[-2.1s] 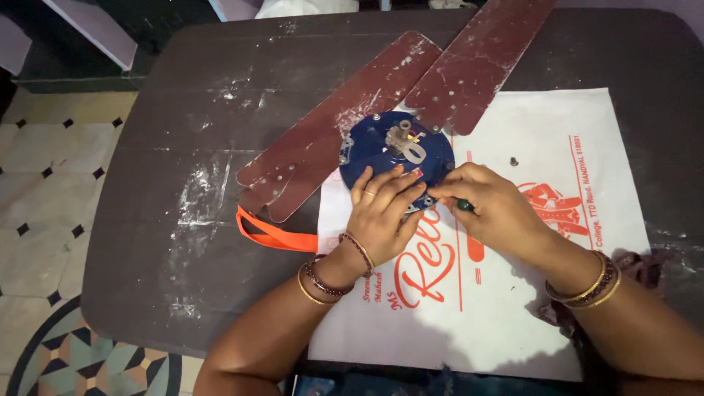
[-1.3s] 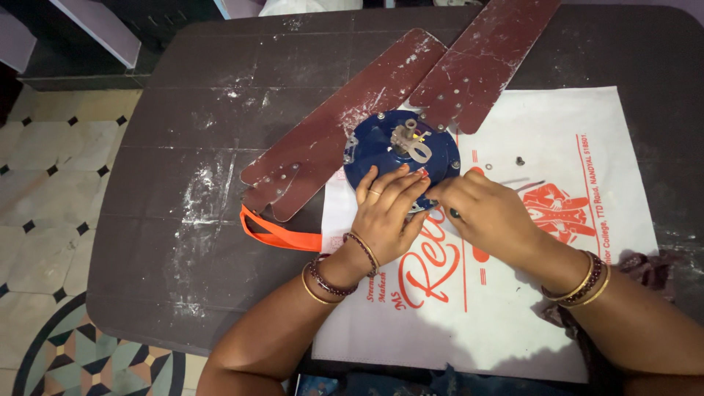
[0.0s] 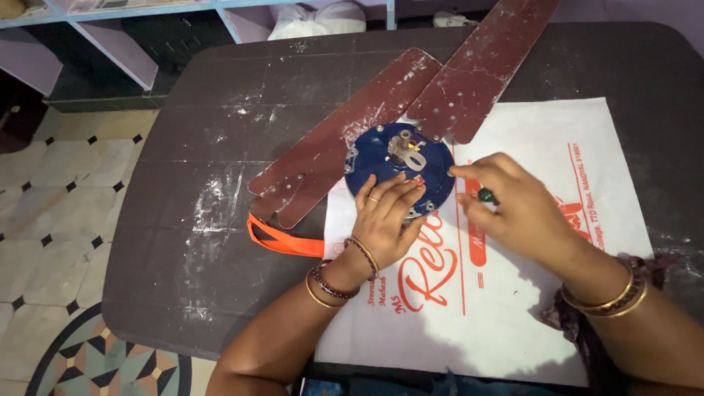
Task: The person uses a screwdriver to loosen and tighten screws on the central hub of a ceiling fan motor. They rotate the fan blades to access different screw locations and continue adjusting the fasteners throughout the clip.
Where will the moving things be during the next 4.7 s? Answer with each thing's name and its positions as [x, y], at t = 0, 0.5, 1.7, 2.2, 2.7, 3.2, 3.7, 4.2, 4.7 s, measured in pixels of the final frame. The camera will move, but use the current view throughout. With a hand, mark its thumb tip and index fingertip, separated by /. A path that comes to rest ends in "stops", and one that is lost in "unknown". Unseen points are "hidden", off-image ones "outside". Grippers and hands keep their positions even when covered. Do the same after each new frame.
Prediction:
green-handled screwdriver: [485, 196] [457, 236] [445, 238] [454, 225] [462, 212] [470, 198] [456, 213] stops
left hand: [422, 220]/[421, 188] [415, 220]/[422, 190] [406, 220]/[418, 188] [402, 219]/[418, 187] [401, 220]/[419, 189] [417, 221]/[420, 189] [422, 222]/[421, 189] stops
right hand: [459, 200]/[452, 170] [455, 244]/[444, 222] [431, 239]/[433, 226] [439, 223]/[439, 216] [442, 207]/[437, 194] [447, 197]/[441, 184] [445, 211]/[428, 196] [448, 211]/[429, 198] [438, 208]/[431, 196]

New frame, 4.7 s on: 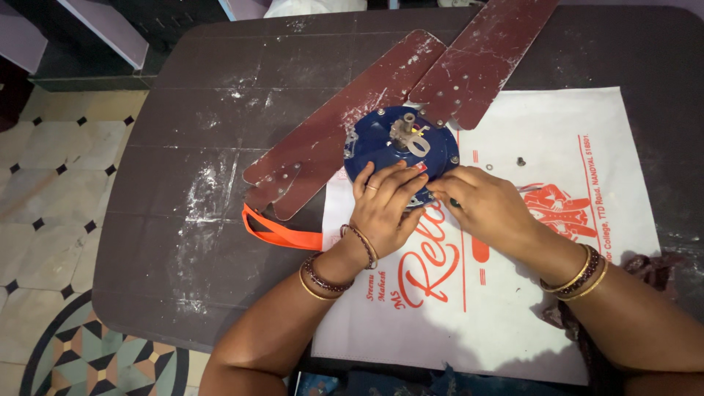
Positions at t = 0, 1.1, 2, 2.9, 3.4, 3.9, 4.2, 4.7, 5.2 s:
green-handled screwdriver: [454, 202] [448, 206] [456, 202] [495, 137] [505, 123] [476, 140] [472, 140] [455, 156] [461, 152]
left hand: [423, 209]/[423, 176] [424, 209]/[424, 176] [428, 198]/[424, 189] [428, 197]/[424, 194] [431, 198]/[426, 193] [432, 197]/[426, 191] [432, 197]/[426, 191] [437, 197]/[429, 191] [440, 199]/[430, 190]
right hand: [439, 198]/[432, 186] [437, 204]/[435, 190] [443, 200]/[433, 193] [488, 123]/[474, 94] [526, 97]/[506, 103] [487, 121]/[473, 124] [483, 122]/[467, 127] [461, 139]/[432, 125] [454, 145]/[462, 99]

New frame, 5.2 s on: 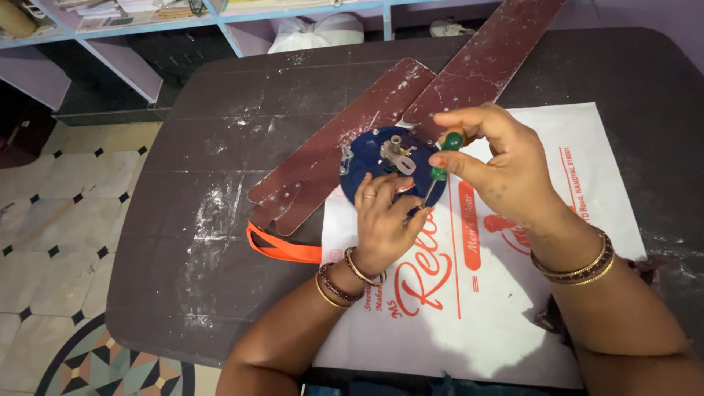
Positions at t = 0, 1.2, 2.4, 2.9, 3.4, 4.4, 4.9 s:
green-handled screwdriver: [441, 167] [424, 162] [489, 152] [500, 115] [479, 144] [449, 184] [454, 172]
left hand: [428, 212]/[419, 204] [429, 183]/[434, 152] [453, 238]/[453, 234] [395, 215]/[406, 203] [408, 200]/[412, 192] [418, 208]/[414, 203] [417, 210]/[412, 211]
right hand: [434, 161]/[439, 118] [424, 173]/[418, 148] [484, 125]/[484, 109] [472, 116]/[466, 113] [425, 206]/[420, 201] [434, 189]/[425, 182] [446, 182]/[429, 160]

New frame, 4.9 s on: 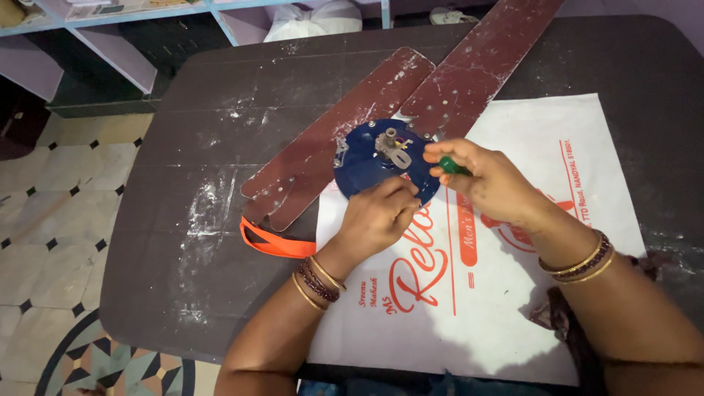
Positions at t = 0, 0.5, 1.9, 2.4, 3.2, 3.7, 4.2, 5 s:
green-handled screwdriver: [453, 167] [491, 151] [445, 167] [441, 155] [440, 159] [438, 152] [443, 155] [434, 161]
left hand: [415, 206]/[410, 206] [417, 202]/[418, 186] [415, 204]/[414, 189] [415, 208]/[412, 198] stops
right hand: [445, 177]/[428, 154] [472, 130]/[478, 109] [436, 164]/[448, 141] [421, 170]/[422, 115] [430, 157]/[448, 110] [419, 160]/[438, 131] [419, 155]/[420, 119] [429, 155]/[434, 126]

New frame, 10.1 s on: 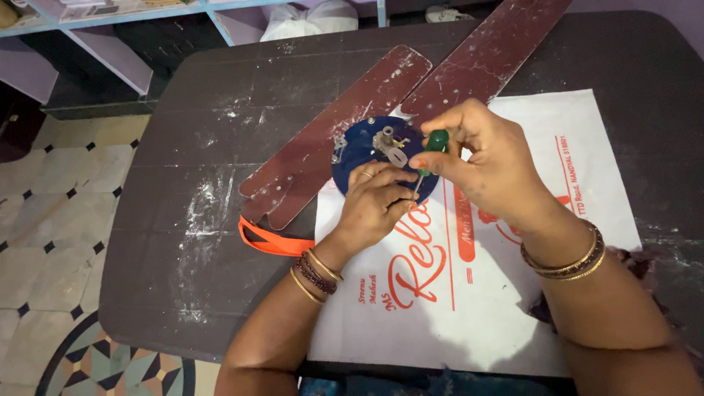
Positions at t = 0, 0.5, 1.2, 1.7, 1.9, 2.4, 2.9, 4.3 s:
left hand: [414, 207]/[413, 199] [413, 206]/[412, 197] [414, 205]/[414, 193] [428, 177]/[412, 167] [430, 175]/[415, 164] [429, 178]/[416, 162] [429, 180]/[412, 164] [419, 184]/[419, 180]
right hand: [419, 160]/[431, 132] [411, 164]/[408, 134] [416, 171]/[432, 148] [413, 165]/[407, 126] [428, 159]/[411, 118] [421, 162]/[418, 136] [419, 159]/[412, 130] [435, 148]/[416, 127]

